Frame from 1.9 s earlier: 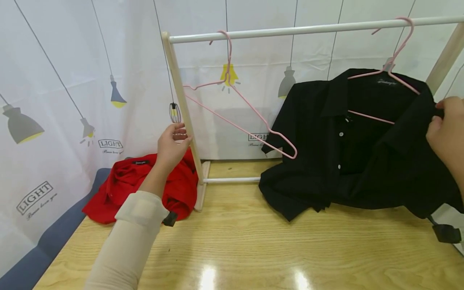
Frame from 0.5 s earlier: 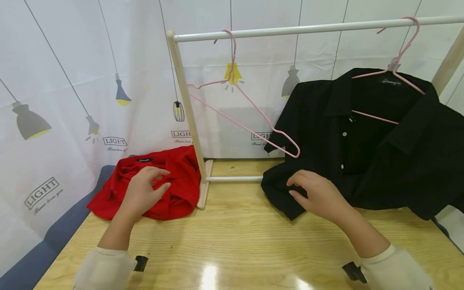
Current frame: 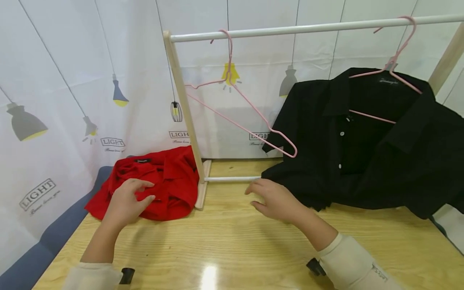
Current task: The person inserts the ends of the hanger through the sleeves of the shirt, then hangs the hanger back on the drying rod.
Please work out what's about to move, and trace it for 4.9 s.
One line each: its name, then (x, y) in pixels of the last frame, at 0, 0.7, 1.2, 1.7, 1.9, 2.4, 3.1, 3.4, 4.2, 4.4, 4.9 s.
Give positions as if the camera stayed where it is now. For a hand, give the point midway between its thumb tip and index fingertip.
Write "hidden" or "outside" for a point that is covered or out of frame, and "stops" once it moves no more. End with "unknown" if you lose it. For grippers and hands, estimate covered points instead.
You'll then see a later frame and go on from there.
red shirt: (149, 182) (149, 182) (144, 183) (142, 194) (143, 199) (145, 210) (151, 222) (154, 220) (153, 223) stops
left hand: (158, 189) (151, 199) (153, 207) (152, 217) (151, 221) (151, 233) (154, 247) (153, 245) (118, 209) (125, 213) (128, 220)
right hand: (248, 198) (193, 205) (188, 215) (190, 228) (191, 235) (197, 253) (201, 275) (195, 264) (194, 195) (196, 196) (203, 198)

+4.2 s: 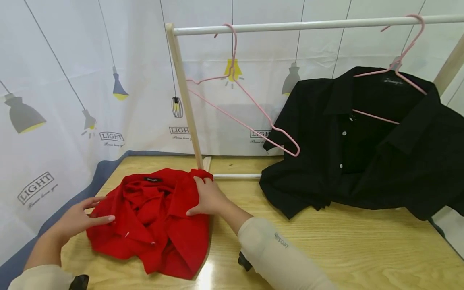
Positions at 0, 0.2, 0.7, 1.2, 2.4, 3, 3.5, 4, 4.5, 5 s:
red shirt: (154, 221) (155, 220) (158, 220) (167, 215) (206, 202) (234, 197) (253, 199) (251, 203) stops
left hand: (116, 204) (123, 208) (127, 215) (131, 206) (161, 192) (186, 185) (203, 187) (205, 194) (207, 189) (202, 183)
right hand: (193, 191) (196, 192) (202, 195) (215, 188) (255, 179) (281, 178) (302, 178) (303, 183) (293, 173) (290, 185)

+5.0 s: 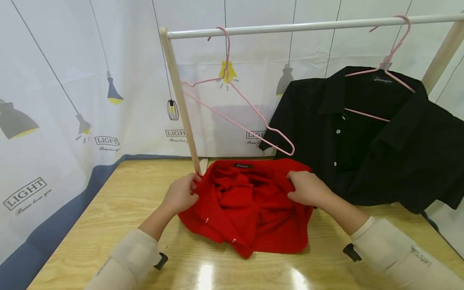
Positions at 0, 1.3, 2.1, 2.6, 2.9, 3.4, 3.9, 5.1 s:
pink hanger: (232, 100) (232, 100) (232, 100) (232, 100) (232, 100) (231, 101) (236, 90) (279, 112)
right hand: (287, 185) (305, 170) (299, 164) (287, 126) (264, 116) (257, 118) (271, 111) (321, 128)

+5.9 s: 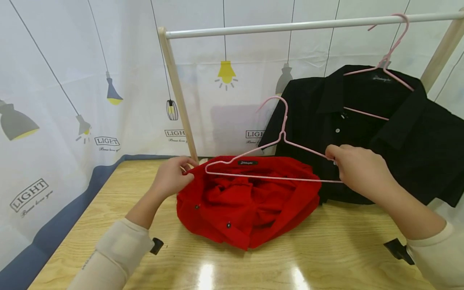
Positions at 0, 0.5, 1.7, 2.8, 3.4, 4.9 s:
pink hanger: (279, 159) (275, 170) (239, 167) (226, 174) (224, 168) (237, 166)
left hand: (196, 169) (197, 161) (232, 190) (216, 163) (214, 158) (221, 160)
right hand: (327, 161) (322, 172) (284, 177) (280, 169) (299, 174) (263, 182)

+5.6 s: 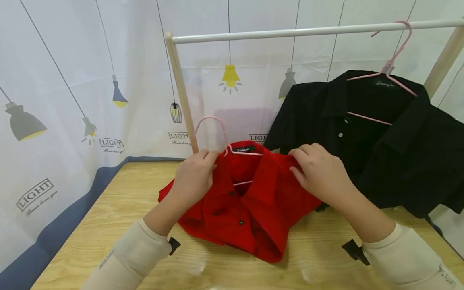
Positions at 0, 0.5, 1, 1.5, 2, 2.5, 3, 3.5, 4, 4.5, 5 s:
red shirt: (246, 201) (249, 203) (247, 202) (246, 201) (246, 199) (247, 201) (252, 194) (259, 182) (266, 175) (273, 165) (280, 156)
pink hanger: (235, 168) (241, 172) (244, 166) (246, 166) (251, 162) (257, 165) (270, 156) (289, 143) (305, 134) (311, 120) (315, 103)
left hand: (219, 161) (223, 164) (211, 163) (214, 160) (218, 155) (225, 155) (223, 149) (207, 140) (192, 132) (188, 117) (192, 116)
right hand: (287, 160) (287, 167) (296, 165) (301, 170) (306, 172) (305, 174) (317, 167) (333, 157) (347, 152) (354, 138) (360, 121)

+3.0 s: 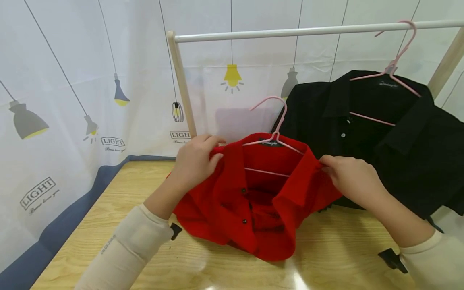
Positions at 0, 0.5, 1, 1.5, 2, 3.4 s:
red shirt: (254, 194) (261, 182) (267, 175) (275, 165) (282, 156) hidden
pink hanger: (271, 156) (291, 143) (307, 134) (313, 120) (317, 103) hidden
left hand: (224, 148) (209, 139) (194, 131) (190, 116) (193, 116) unknown
right hand: (319, 168) (335, 158) (349, 152) (356, 139) (363, 121) unknown

